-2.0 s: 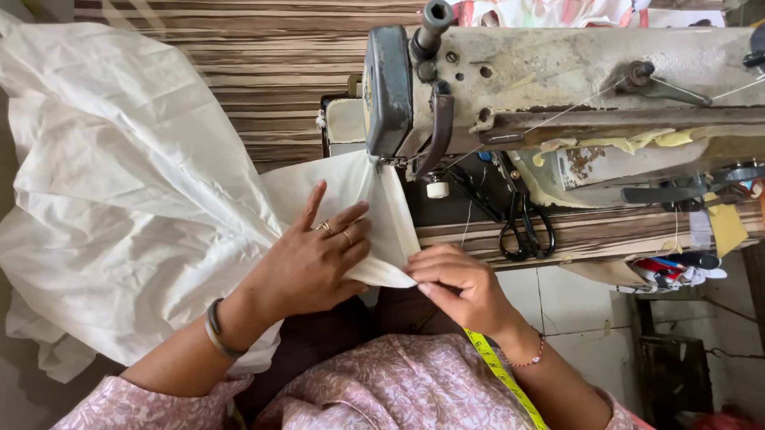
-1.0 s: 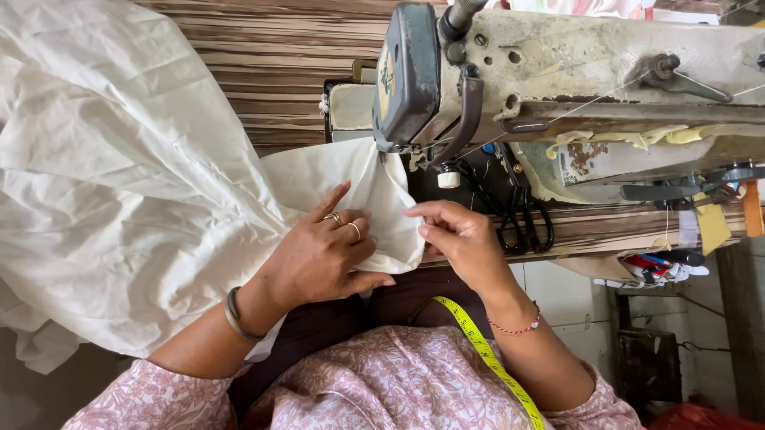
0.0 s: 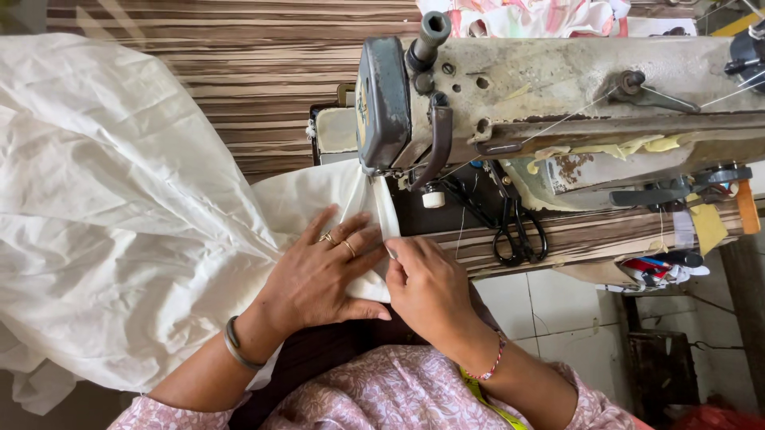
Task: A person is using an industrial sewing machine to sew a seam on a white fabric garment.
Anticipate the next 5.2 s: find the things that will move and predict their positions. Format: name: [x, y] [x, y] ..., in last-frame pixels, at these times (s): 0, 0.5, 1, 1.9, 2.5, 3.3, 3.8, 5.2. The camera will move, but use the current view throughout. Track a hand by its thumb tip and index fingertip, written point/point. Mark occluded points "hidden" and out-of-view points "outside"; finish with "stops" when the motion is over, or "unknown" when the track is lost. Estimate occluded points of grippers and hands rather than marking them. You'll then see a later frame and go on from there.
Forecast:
white fabric garment: [137, 221] [146, 218] [140, 218] [151, 223] [158, 217] [169, 215] [146, 213] [146, 242]
left hand: [393, 320]/[388, 249] [393, 311]/[383, 247] [390, 317]/[389, 249] [384, 305]/[386, 245] [380, 288]/[383, 232] [373, 274]/[387, 218] [369, 261]/[384, 208] [408, 314]/[390, 296]
right hand: [392, 260]/[387, 244] [400, 266]/[395, 258] [398, 231]/[384, 217] [395, 239]/[381, 225] [393, 231]/[377, 209] [391, 223]/[375, 203] [388, 214]/[374, 196] [393, 304]/[396, 303]

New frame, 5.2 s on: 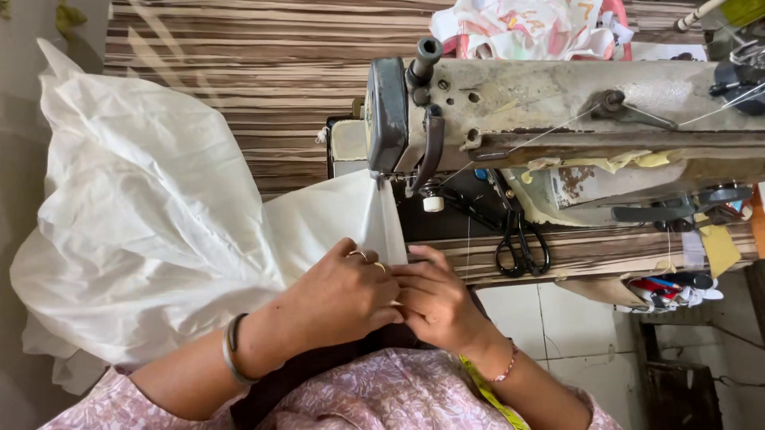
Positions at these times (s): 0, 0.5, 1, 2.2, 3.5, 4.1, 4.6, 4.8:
left hand: [401, 310]/[385, 293] [389, 318]/[376, 256] [396, 316]/[372, 259] [390, 308]/[382, 245] [387, 306]/[389, 244] [387, 303]/[387, 245] [393, 303]/[385, 234] [393, 301]/[384, 233]
right hand: [388, 300]/[390, 300] [392, 295]/[390, 295] [386, 268]/[396, 241] [392, 262]/[389, 246] [404, 224]/[385, 214] [396, 283]/[380, 268] [394, 280]/[389, 272] [395, 279]/[392, 274]

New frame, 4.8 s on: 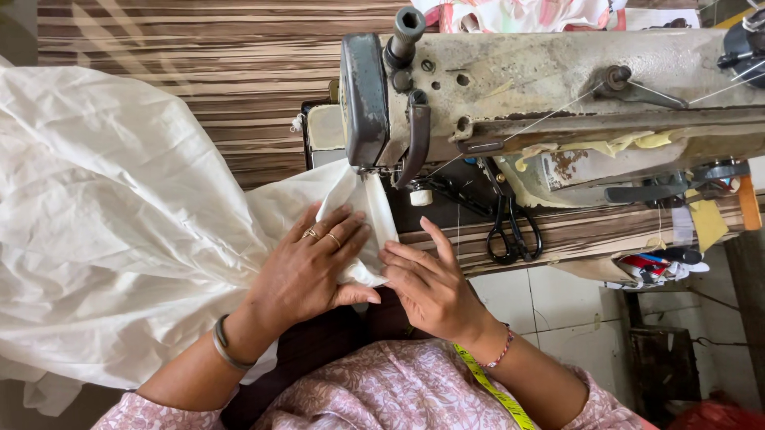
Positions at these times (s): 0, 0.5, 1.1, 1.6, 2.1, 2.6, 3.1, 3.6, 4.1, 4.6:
white fabric garment: [137, 233] [136, 231] [136, 230] [138, 216] [138, 214] [121, 217] [109, 252] [134, 257] [135, 244] [132, 237]
left hand: [382, 301]/[369, 229] [382, 316]/[379, 241] [370, 312]/[370, 243] [368, 284]/[368, 221] [365, 274]/[364, 217] [320, 217]/[340, 199] [354, 292]/[342, 288] [355, 284]/[360, 278] [372, 299]/[377, 235] [389, 305]/[392, 203]
right hand: [382, 279]/[380, 273] [385, 273]/[376, 265] [380, 234]/[366, 218] [378, 218]/[363, 201] [378, 218]/[368, 208] [375, 200]/[367, 188] [380, 203]/[368, 187] [382, 280]/[376, 284] [386, 270]/[380, 279] [385, 270]/[381, 278]

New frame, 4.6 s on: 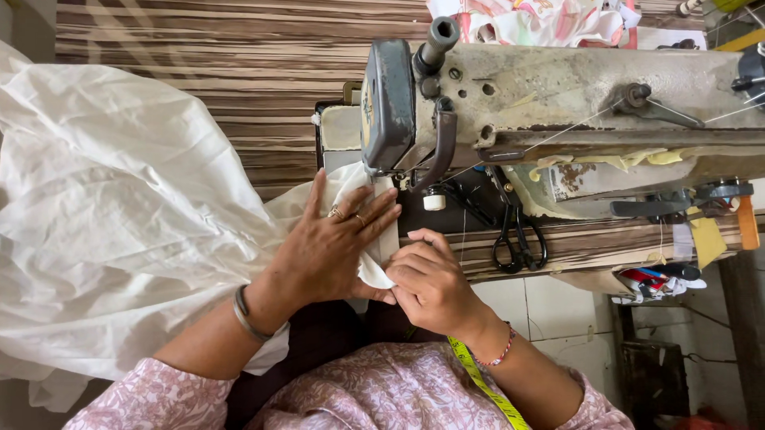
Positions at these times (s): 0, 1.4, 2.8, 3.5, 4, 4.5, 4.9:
white fabric garment: [143, 227] [162, 228] [142, 237] [147, 236] [152, 233] [141, 225] [133, 211]
left hand: [393, 307]/[401, 206] [371, 291]/[383, 277] [373, 293]/[390, 274] [366, 301]/[375, 255] [387, 305]/[383, 239] [381, 282]/[378, 225] [378, 253]/[373, 200]
right hand: [391, 271]/[387, 280] [396, 279]/[392, 290] [390, 210]/[383, 195] [395, 276]/[381, 259] [390, 270]/[382, 273] [390, 253]/[381, 258] [385, 225]/[375, 232]

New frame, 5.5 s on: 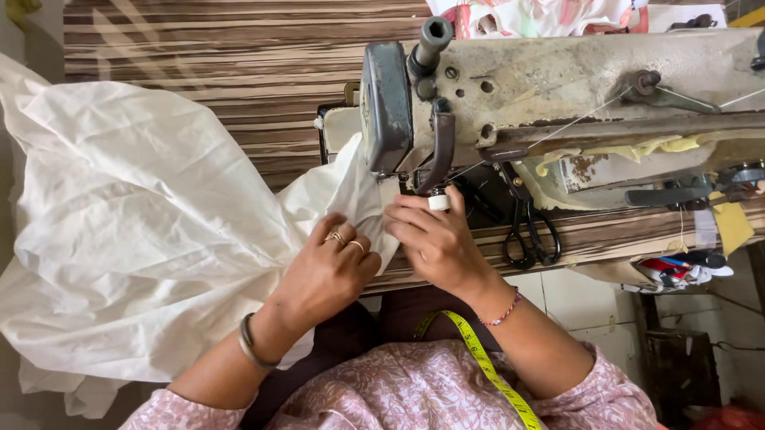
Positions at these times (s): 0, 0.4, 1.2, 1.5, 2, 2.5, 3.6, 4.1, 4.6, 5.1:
left hand: [374, 255]/[364, 261] [392, 259]/[392, 216] [353, 188]/[359, 204] [359, 181]/[362, 200] [386, 205]/[377, 191] [372, 213]/[386, 209] [382, 250]/[394, 217] [395, 247]/[391, 207] [402, 244]/[390, 200] [401, 246]/[389, 199]
right hand: [395, 227]/[387, 232] [407, 243]/[404, 249] [400, 234]/[381, 218] [372, 237]/[359, 226] [395, 203]/[394, 205] [397, 204]/[390, 211] [411, 225]/[389, 198] [407, 218]/[383, 185] [406, 214]/[381, 178] [413, 212]/[383, 178]

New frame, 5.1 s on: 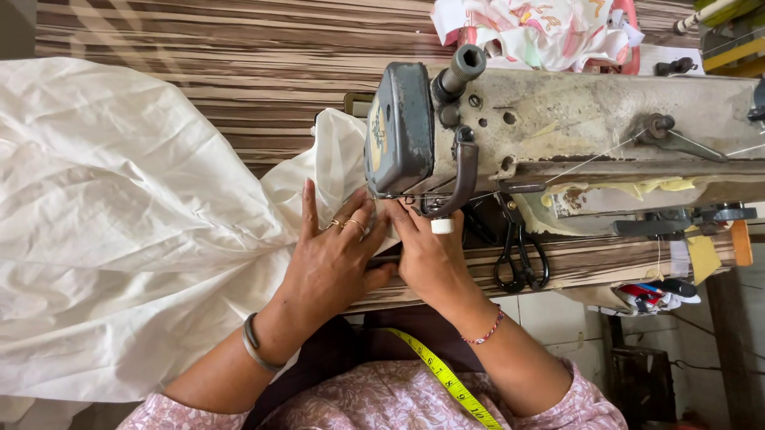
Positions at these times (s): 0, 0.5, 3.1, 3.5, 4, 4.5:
white fabric garment: [143, 233] [145, 233] [132, 293] [130, 291] [127, 287] [117, 285]
small black thread snips: [478, 223] [478, 223] [478, 223] [467, 214] [393, 291] [373, 295]
left hand: [395, 266]/[386, 218] [394, 263]/[391, 212] [362, 333]/[365, 314] [367, 320]/[367, 299] [359, 312]/[363, 286] [353, 314]/[359, 288]
right hand: [409, 231]/[381, 195] [611, 247]/[621, 227] [753, 268]/[757, 239] [469, 221]/[470, 203] [377, 301]/[389, 284] [358, 299]/[376, 293]

